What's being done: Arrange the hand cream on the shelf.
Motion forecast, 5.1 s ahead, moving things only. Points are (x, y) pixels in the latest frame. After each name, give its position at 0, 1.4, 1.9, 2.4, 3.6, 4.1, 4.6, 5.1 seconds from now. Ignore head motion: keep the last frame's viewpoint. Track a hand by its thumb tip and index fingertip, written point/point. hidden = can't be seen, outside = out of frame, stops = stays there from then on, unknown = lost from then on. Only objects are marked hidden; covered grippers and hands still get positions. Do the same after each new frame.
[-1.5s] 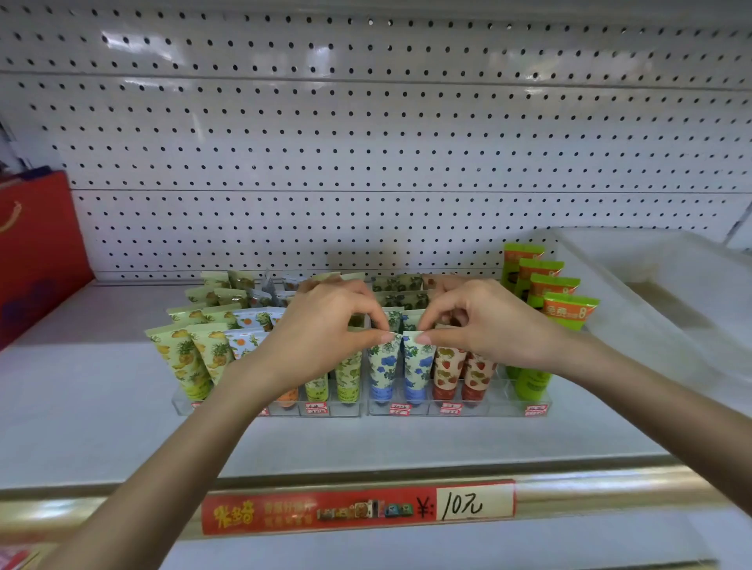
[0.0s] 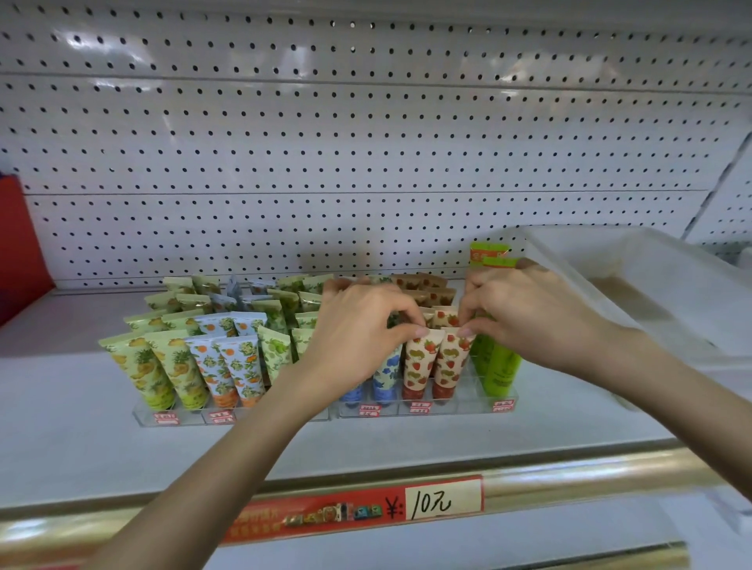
left hand: (433, 319)/(425, 319) (429, 319)/(425, 318) (440, 315)/(434, 311) (423, 300)/(415, 299) (406, 256)/(402, 255) (411, 272)/(405, 270) (412, 268)/(405, 268) (413, 262)/(405, 263)
right hand: (446, 323)/(452, 320) (441, 300)/(440, 297) (441, 298)/(440, 295) (445, 298)/(445, 299) (426, 264)/(432, 261) (431, 277)/(431, 272) (432, 275)/(434, 270) (427, 266)/(430, 261)

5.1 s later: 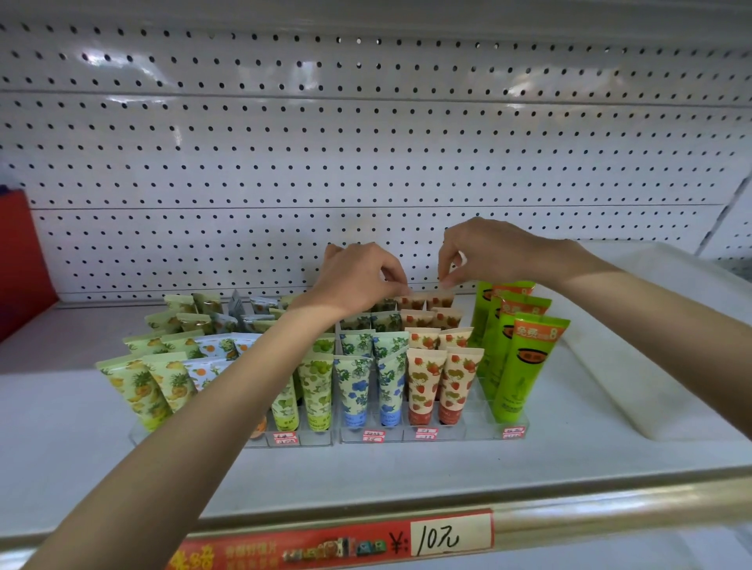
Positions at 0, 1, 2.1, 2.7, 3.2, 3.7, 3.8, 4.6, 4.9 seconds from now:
left hand: (419, 281)/(412, 282) (428, 304)/(415, 303) (366, 290)/(361, 290) (354, 278)/(348, 282) (286, 279)/(282, 281) (294, 293)/(287, 295) (295, 293)/(288, 295) (275, 284)/(271, 286) (272, 313)/(268, 311)
right hand: (434, 285)/(436, 280) (447, 310)/(451, 306) (376, 298)/(379, 296) (374, 299)/(379, 296) (333, 291)/(337, 287) (312, 297)/(319, 296) (313, 297)/(321, 296) (303, 286)/(308, 283) (280, 314)/(283, 311)

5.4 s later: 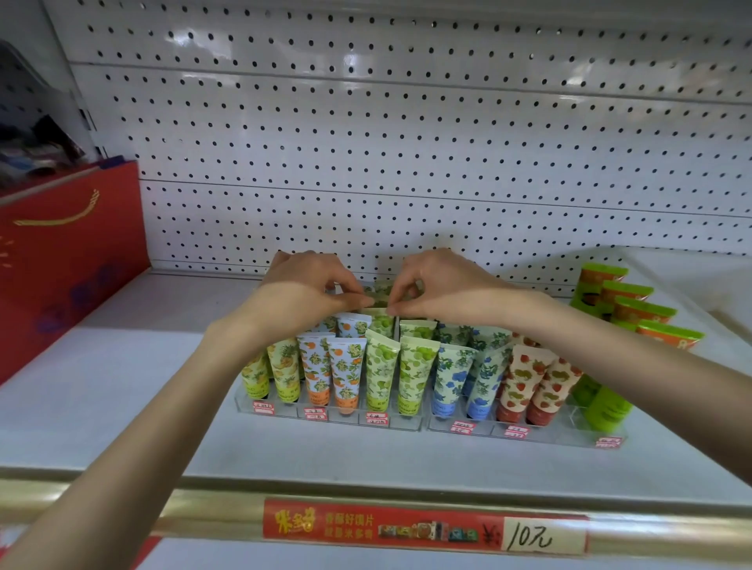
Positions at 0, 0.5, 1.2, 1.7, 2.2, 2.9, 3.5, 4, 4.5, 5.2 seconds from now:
left hand: (378, 295)/(370, 294) (397, 314)/(388, 312) (397, 308)/(390, 307) (390, 284)/(387, 284) (393, 285)/(387, 288) (388, 283)/(380, 288) (331, 265)/(332, 260) (345, 268)/(326, 261) (339, 272)/(332, 267) (330, 278)/(355, 271)
right hand: (384, 309)/(385, 312) (405, 321)/(412, 319) (410, 325)/(418, 322) (410, 298)/(415, 299) (413, 295)/(417, 296) (408, 296)/(415, 295) (347, 275)/(354, 273) (343, 280)/(351, 276) (355, 282)/(358, 280) (354, 282)/(357, 281)

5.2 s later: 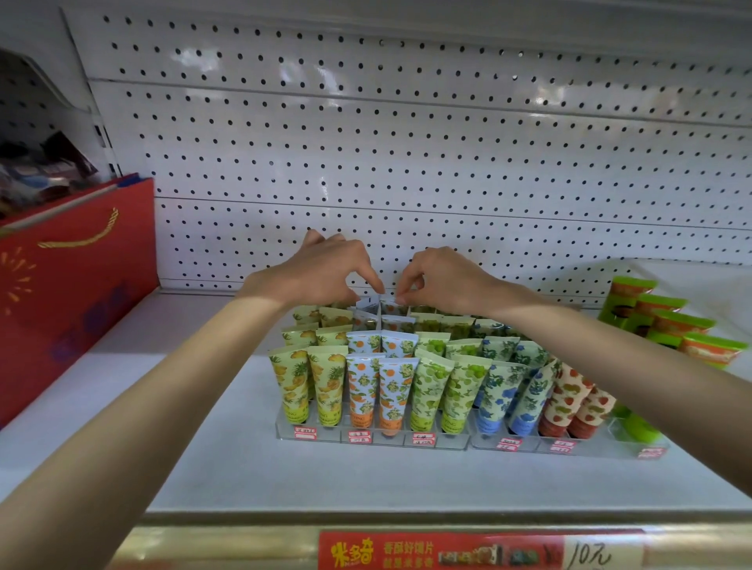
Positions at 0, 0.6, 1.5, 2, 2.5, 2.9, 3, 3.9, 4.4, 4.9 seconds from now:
left hand: (366, 296)/(390, 288) (372, 297)/(373, 291) (369, 291)/(361, 290) (371, 292)/(367, 289) (375, 309)/(375, 304) (376, 312)/(377, 308) (377, 315)/(376, 310) (383, 313)/(376, 313) (380, 319)/(375, 315) (375, 334)/(373, 330)
right hand: (392, 299)/(393, 299) (391, 300)/(394, 297) (397, 301)/(402, 301) (394, 290)/(397, 288) (392, 310)/(393, 305) (397, 311)/(397, 306) (395, 314)/(398, 309) (394, 316)/(394, 313) (397, 323)/(397, 318) (392, 335)/(395, 329)

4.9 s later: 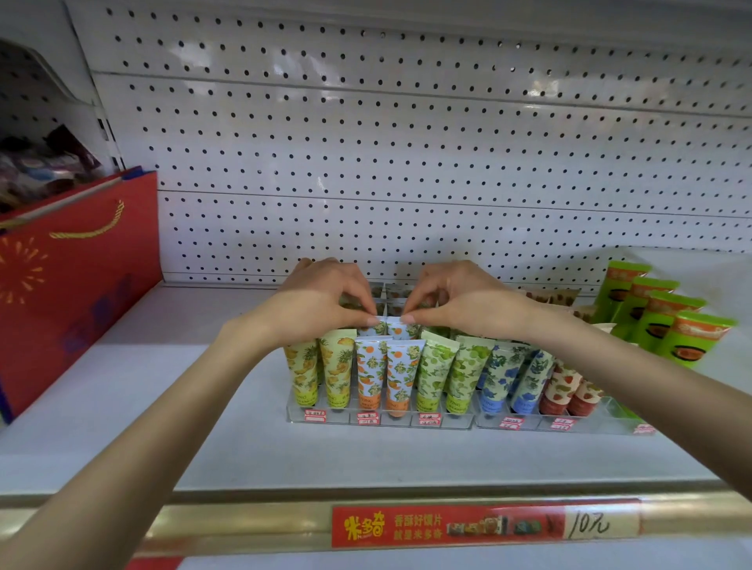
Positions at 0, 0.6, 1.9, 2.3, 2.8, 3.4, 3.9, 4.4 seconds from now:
left hand: (381, 319)/(380, 315) (389, 333)/(382, 327) (319, 289)/(320, 286) (315, 317)/(311, 312) (311, 315)/(311, 310) (309, 286)/(310, 283) (311, 296)/(312, 294) (308, 295)/(312, 293)
right hand: (399, 319)/(401, 314) (401, 336)/(401, 330) (389, 292)/(390, 288) (341, 317)/(342, 312) (333, 315)/(342, 314) (334, 280)/(342, 288) (340, 297)/(343, 298) (339, 296)/(342, 296)

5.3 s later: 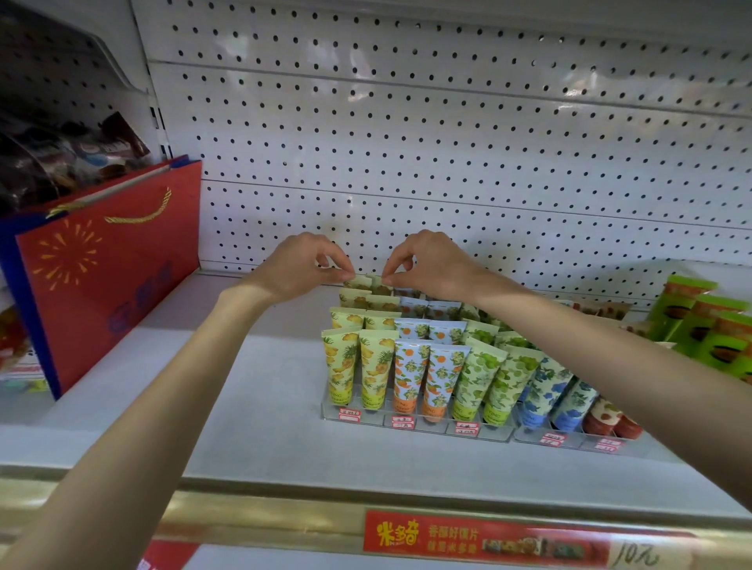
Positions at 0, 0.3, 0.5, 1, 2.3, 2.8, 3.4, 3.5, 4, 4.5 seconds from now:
left hand: (355, 275)/(356, 274) (357, 277)/(354, 276) (359, 279)/(353, 277) (361, 275)/(357, 274) (338, 338)/(343, 333) (342, 332)/(345, 333) (354, 323)/(356, 320) (360, 302)/(354, 306) (397, 296)/(404, 299) (478, 296)/(478, 283)
right hand: (380, 279)/(382, 279) (382, 276)/(380, 276) (383, 276)/(383, 276) (384, 278)/(383, 277) (370, 332)/(375, 334) (374, 330)/(381, 334) (394, 309)/(396, 310) (420, 286)/(419, 287) (562, 268)/(548, 274) (518, 300)/(511, 296)

